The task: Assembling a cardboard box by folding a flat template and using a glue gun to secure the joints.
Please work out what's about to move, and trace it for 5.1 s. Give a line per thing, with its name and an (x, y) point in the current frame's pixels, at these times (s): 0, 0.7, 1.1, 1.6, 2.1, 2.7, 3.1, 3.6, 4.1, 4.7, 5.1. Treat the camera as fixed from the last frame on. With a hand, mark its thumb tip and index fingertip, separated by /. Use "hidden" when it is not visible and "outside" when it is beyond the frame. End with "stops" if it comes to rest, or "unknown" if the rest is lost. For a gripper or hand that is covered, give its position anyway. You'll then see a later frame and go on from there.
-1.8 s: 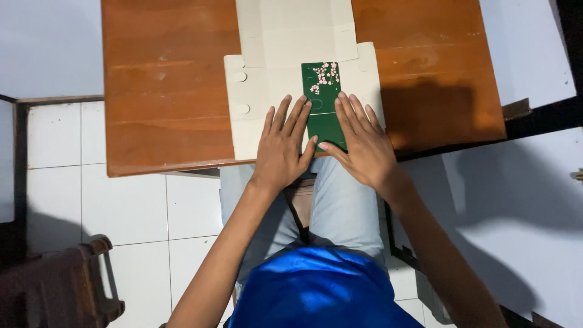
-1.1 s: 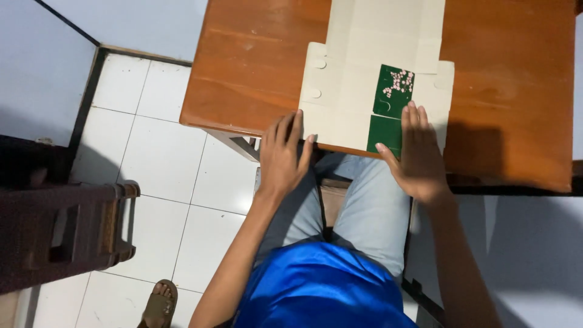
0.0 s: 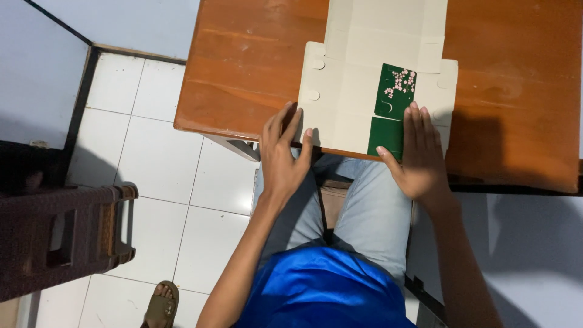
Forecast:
left hand: (311, 131)/(301, 110) (358, 132)/(363, 100) (365, 151)/(358, 113) (352, 168)/(348, 133) (323, 117)/(295, 85) (326, 114)/(306, 86) (325, 115)/(309, 84) (323, 114)/(304, 77) (332, 98)/(337, 72) (323, 94)/(312, 59) (327, 91)/(319, 58)

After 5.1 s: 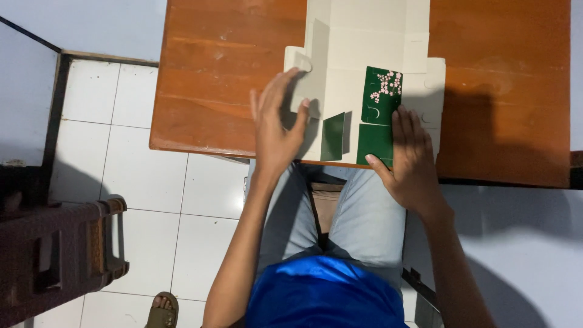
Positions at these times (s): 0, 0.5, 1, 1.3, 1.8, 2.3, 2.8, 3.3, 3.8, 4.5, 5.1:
green and cream cardboard box template: (366, 57) (368, 56) (367, 60) (367, 57) (365, 56) (366, 46) (364, 49) (369, 46) (366, 48) (371, 45) (365, 42)
left hand: (308, 104)/(297, 69) (333, 101)/(347, 80) (331, 107)/(347, 79) (328, 105)/(346, 80) (343, 97)/(347, 80) (368, 67)/(383, 37) (366, 69)/(392, 45) (369, 67)/(392, 47) (371, 66)/(394, 47) (375, 67)/(393, 29) (392, 30)/outside
right hand: (367, 157)/(394, 115) (368, 158)/(396, 114) (368, 159)/(395, 116) (368, 158)/(395, 118) (411, 105)/(417, 86) (391, 71)/(397, 42) (394, 60)/(400, 39) (390, 92)/(405, 56) (413, 40)/(429, 24) (392, 41)/(400, 17) (416, 9)/outside

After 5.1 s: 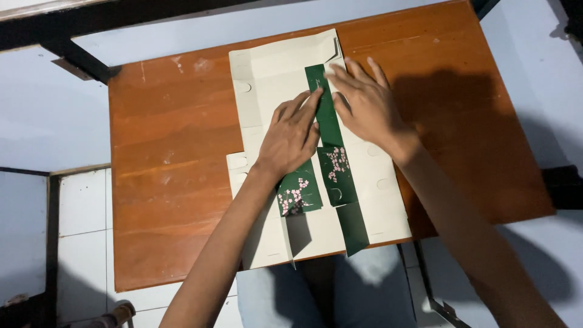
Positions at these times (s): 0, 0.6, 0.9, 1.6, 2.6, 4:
green and cream cardboard box template: (296, 135) (296, 136) (296, 136) (297, 136) (291, 143) (287, 145)
left hand: (316, 122)/(320, 88) (309, 121)/(309, 83) (308, 122)/(310, 84) (309, 121)/(310, 83) (234, 151)/(235, 131) (242, 188)/(248, 162)
right hand: (333, 94)/(325, 75) (340, 102)/(328, 87) (344, 112)/(327, 101) (319, 78)/(312, 56) (302, 72)/(295, 69) (286, 147)/(264, 142)

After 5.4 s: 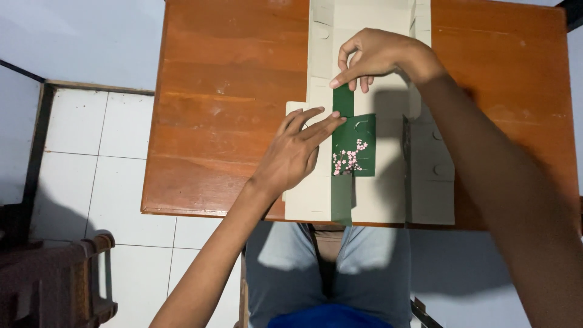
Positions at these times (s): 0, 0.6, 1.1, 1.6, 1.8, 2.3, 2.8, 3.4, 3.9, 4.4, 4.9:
left hand: (314, 138)/(343, 118) (310, 140)/(340, 117) (311, 141)/(339, 117) (311, 143)/(340, 119) (311, 141)/(340, 118) (313, 128)/(342, 103) (330, 97)/(340, 73) (329, 97)/(340, 73) (328, 96)/(341, 72) (329, 96)/(341, 72) (332, 96)/(344, 67)
right hand: (331, 87)/(346, 79) (317, 68)/(343, 77) (319, 70)/(353, 73) (311, 66)/(343, 84) (328, 64)/(348, 77) (355, 72)/(362, 61) (334, 63)/(366, 52) (332, 45)/(372, 38) (334, 28)/(366, 42) (332, 17)/(363, 28) (362, 13)/(375, 16)

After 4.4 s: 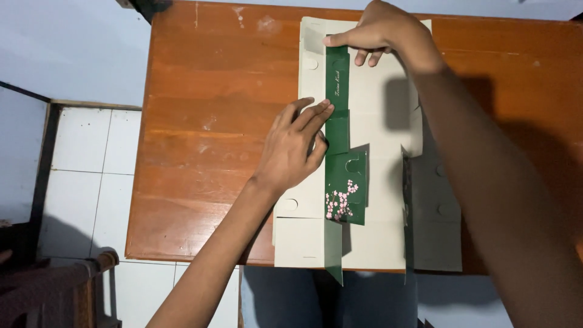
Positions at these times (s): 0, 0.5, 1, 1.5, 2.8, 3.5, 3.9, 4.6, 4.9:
green and cream cardboard box template: (366, 133) (368, 135) (382, 158) (381, 158) (379, 160) (381, 156) (382, 152) (400, 157) (402, 160)
left hand: (320, 133)/(332, 108) (322, 135)/(334, 105) (329, 227)/(380, 225) (352, 243)/(368, 221) (345, 226)/(339, 179) (429, 260)/(435, 220) (432, 242)/(436, 219) (426, 238)/(442, 226) (427, 235)/(439, 222)
right hand: (323, 46)/(358, 55) (352, 47)/(366, 49) (448, 271)/(420, 264) (423, 249)/(420, 233) (447, 228)/(466, 207) (438, 207)/(437, 220) (461, 202)/(442, 206) (464, 228)/(454, 240) (452, 248)/(449, 223)

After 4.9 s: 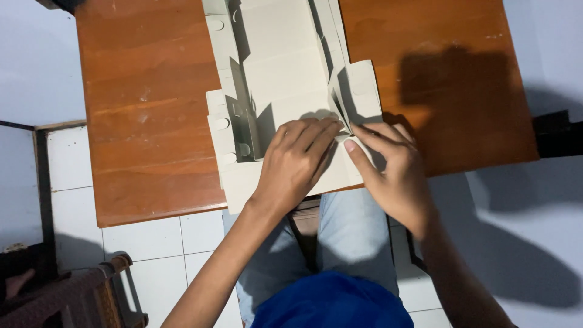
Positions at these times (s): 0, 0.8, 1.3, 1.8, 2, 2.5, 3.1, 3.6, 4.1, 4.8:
green and cream cardboard box template: (289, 75) (278, 73) (266, 79) (246, 85) (243, 84) (232, 86) (229, 88) (233, 85) (239, 82) (256, 72)
left hand: (332, 140)/(339, 125) (329, 121)/(331, 113) (217, 133)/(222, 125) (225, 154)/(237, 155) (227, 150)/(242, 153) (223, 150)/(238, 154) (218, 151)/(235, 161) (220, 150)/(234, 167) (232, 151)/(232, 162) (236, 145)/(236, 143)
right hand: (348, 143)/(347, 124) (347, 122)/(358, 136) (329, 122)/(365, 134) (247, 149)/(255, 154) (252, 151)/(258, 145) (247, 149)/(255, 145) (243, 149)/(252, 149) (246, 147)/(255, 140) (255, 142)/(265, 147) (255, 144)/(261, 144)

